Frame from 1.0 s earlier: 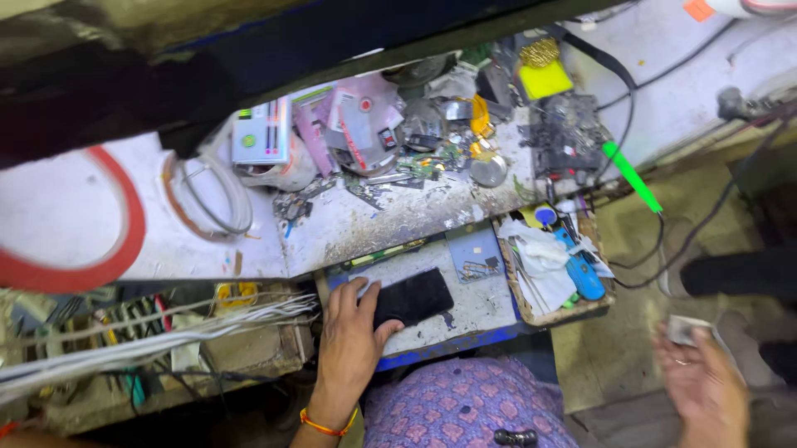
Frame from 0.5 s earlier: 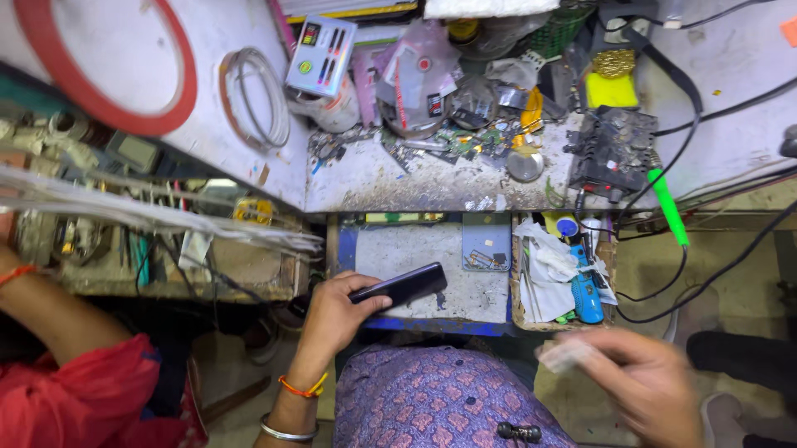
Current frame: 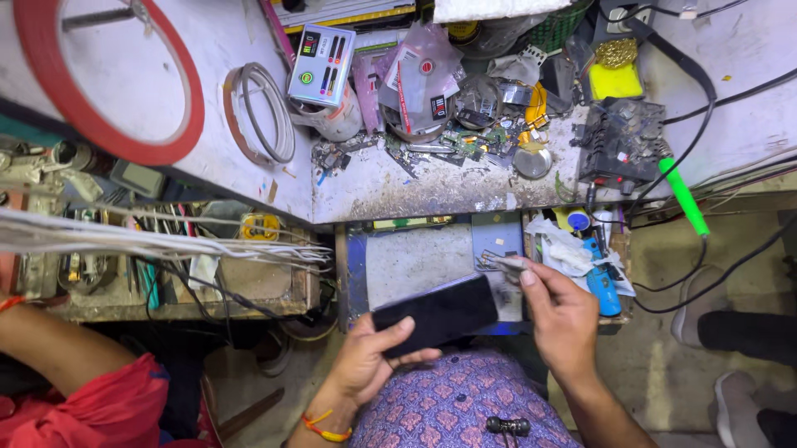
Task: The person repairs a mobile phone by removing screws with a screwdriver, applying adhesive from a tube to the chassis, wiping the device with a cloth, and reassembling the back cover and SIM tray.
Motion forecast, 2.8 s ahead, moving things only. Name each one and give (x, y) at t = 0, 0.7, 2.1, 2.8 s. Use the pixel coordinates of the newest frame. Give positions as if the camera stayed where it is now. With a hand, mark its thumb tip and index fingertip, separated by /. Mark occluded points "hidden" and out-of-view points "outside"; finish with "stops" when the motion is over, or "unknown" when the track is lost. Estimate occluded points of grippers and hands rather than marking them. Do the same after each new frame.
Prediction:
black smartphone: (435, 316) (426, 348) (438, 390) (441, 379)
small white cloth: (508, 264) (474, 357) (486, 392) (504, 397)
left hand: (406, 317)/(420, 299) (424, 359)/(433, 346) (431, 397)/(438, 381) (432, 391)/(443, 375)
right hand: (526, 274)/(518, 260) (481, 354)/(480, 343) (473, 376)/(482, 370) (506, 391)/(498, 378)

